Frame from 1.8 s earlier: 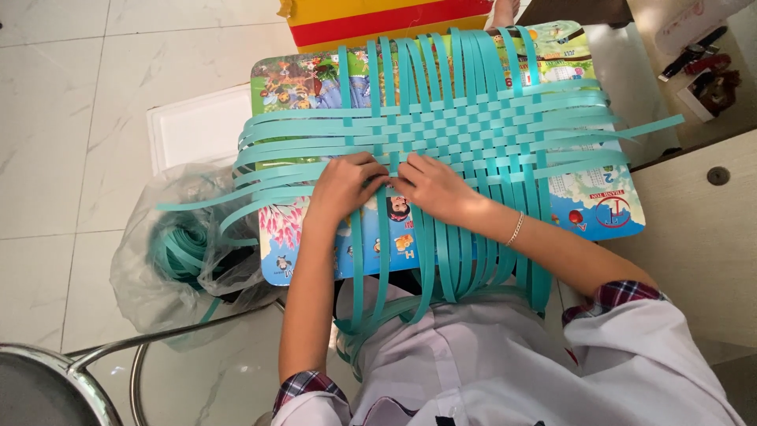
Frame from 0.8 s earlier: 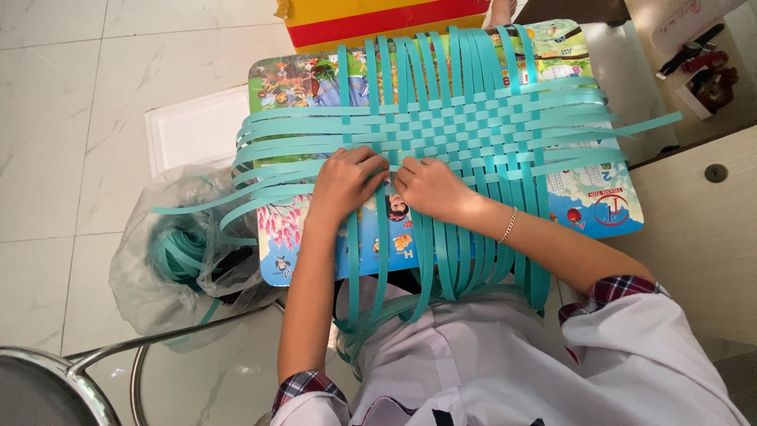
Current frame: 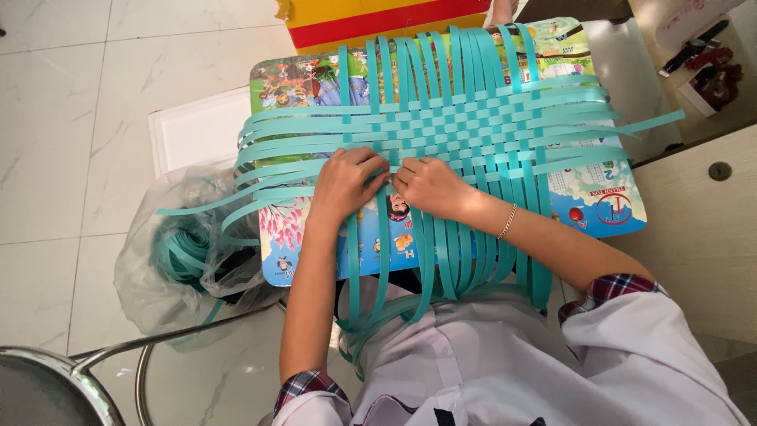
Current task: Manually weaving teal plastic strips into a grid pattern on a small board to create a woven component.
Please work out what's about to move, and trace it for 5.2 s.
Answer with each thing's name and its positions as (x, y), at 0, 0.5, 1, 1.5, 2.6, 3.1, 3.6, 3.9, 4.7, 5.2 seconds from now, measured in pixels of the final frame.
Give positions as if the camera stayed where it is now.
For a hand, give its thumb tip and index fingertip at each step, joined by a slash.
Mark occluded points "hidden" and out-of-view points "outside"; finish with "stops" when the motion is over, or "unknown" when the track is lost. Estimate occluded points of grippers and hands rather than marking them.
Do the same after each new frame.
left hand: (386, 173)/(382, 171) (388, 173)/(393, 167) (384, 174)/(390, 170) (386, 178)/(384, 158) (412, 203)/(399, 129) (411, 201)/(405, 129) (401, 173)/(403, 128) (399, 159)/(406, 144) (407, 154)/(399, 119) (409, 164)/(401, 115)
right hand: (400, 180)/(401, 182) (399, 176)/(402, 177) (401, 179)/(409, 179) (399, 197)/(409, 202) (513, 164)/(523, 118) stops

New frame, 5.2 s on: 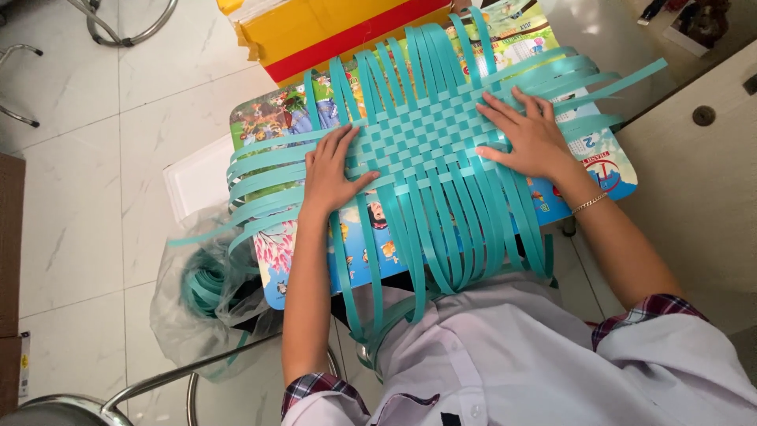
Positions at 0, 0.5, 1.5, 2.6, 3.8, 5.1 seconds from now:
left hand: (376, 174)/(359, 130) (373, 158)/(352, 125) (380, 173)/(353, 121) (373, 165)/(344, 119) (364, 162)/(340, 118) (358, 163)/(334, 114)
right hand: (477, 151)/(478, 108) (478, 152)/(477, 109) (477, 149)/(474, 111) (390, 185)/(378, 174) (367, 176)/(369, 169) (363, 182)/(363, 173)

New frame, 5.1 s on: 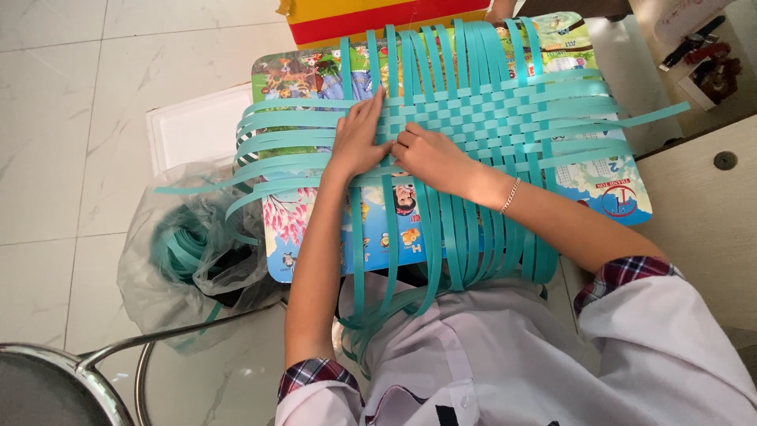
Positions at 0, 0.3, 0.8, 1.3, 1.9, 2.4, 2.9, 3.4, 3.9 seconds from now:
left hand: (393, 143)/(381, 87) (394, 139)/(380, 87) (393, 133)/(382, 87) (395, 141)/(374, 83) (401, 146)/(372, 84) (401, 137)/(367, 77) (399, 130)/(363, 76) (403, 135)/(365, 79) (399, 166)/(386, 90)
right hand: (396, 163)/(400, 153) (398, 157)/(405, 156) (400, 153)/(407, 154) (401, 155)/(404, 154) (401, 156)/(405, 154) (400, 158)/(401, 151) (400, 157)/(400, 152) (404, 161)/(404, 153) (409, 172)/(406, 162)

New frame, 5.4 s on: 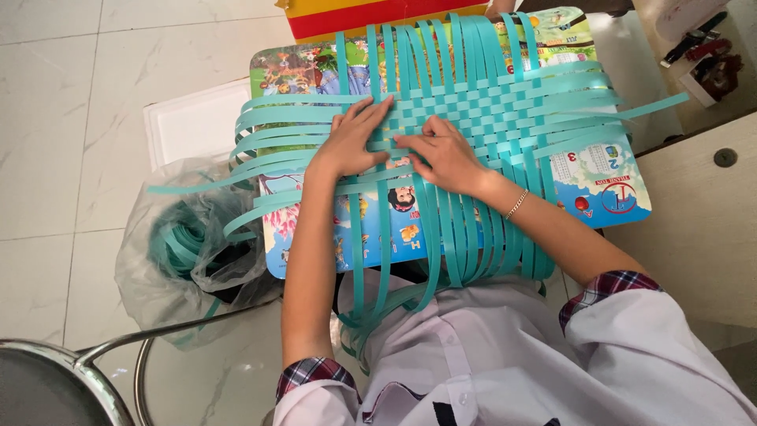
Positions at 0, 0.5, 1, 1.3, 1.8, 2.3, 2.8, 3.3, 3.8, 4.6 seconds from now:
left hand: (388, 157)/(392, 98) (395, 137)/(400, 86) (393, 124)/(404, 76) (386, 123)/(396, 74) (383, 124)/(392, 72) (385, 123)/(392, 72) (385, 124)/(392, 74) (400, 117)/(390, 74) (400, 172)/(413, 171) (405, 173)/(399, 168)
right hand: (413, 155)/(396, 140) (416, 153)/(401, 132) (416, 150)/(406, 123) (402, 157)/(404, 148) (395, 168)/(400, 162) (395, 165)/(403, 163) (391, 162)/(403, 161) (397, 166)/(395, 166) (406, 193)/(418, 186) (408, 193)/(409, 177)

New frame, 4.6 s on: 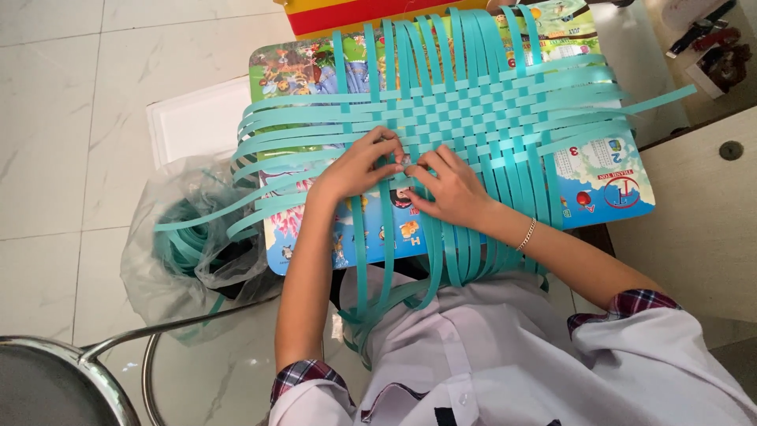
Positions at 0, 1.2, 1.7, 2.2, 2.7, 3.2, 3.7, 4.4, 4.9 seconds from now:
woven teal plastic strip mat: (453, 118) (452, 119) (451, 120) (452, 118) (451, 118) (452, 118) (466, 118) (474, 122) (477, 120)
left hand: (404, 169)/(398, 164) (401, 170)/(397, 163) (403, 177)/(398, 171) (400, 194)/(403, 171) (400, 183)/(402, 164) (402, 180)/(405, 162) (401, 183)/(401, 118) (412, 170)/(411, 130) (412, 173)/(412, 129)
right hand: (407, 189)/(408, 173) (409, 189)/(415, 183) (408, 189)/(419, 186) (408, 186)/(415, 184) (411, 188)/(402, 190) (420, 207)/(408, 205) (439, 260)/(422, 247) (408, 257)/(410, 245) (419, 303)/(426, 291)

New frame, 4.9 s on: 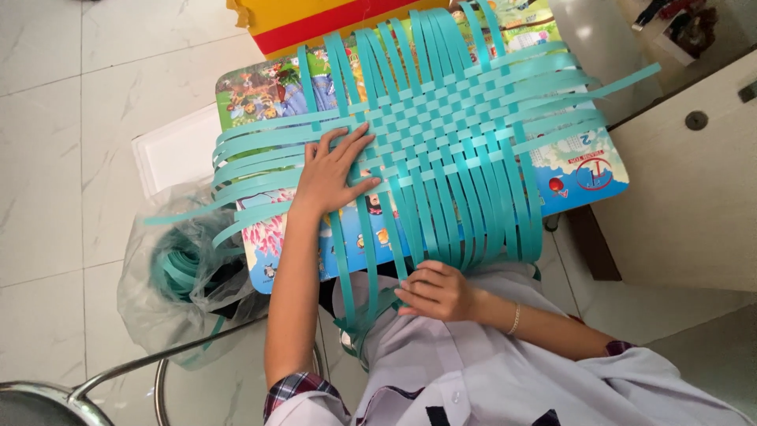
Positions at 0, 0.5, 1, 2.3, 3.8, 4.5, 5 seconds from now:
woven teal plastic strip mat: (432, 123) (411, 128) (420, 123) (425, 107) (424, 114) stops
left hand: (378, 181)/(373, 137) (396, 233)/(386, 262) (402, 288)/(392, 292) (372, 160)/(353, 104) (384, 160)/(367, 85) (389, 156)/(378, 96) (393, 156)/(379, 92)
right hand: (395, 308)/(401, 296) (423, 280)/(406, 250) (406, 257)/(385, 225) (507, 113)/(505, 72) (422, 162)/(407, 116) stops

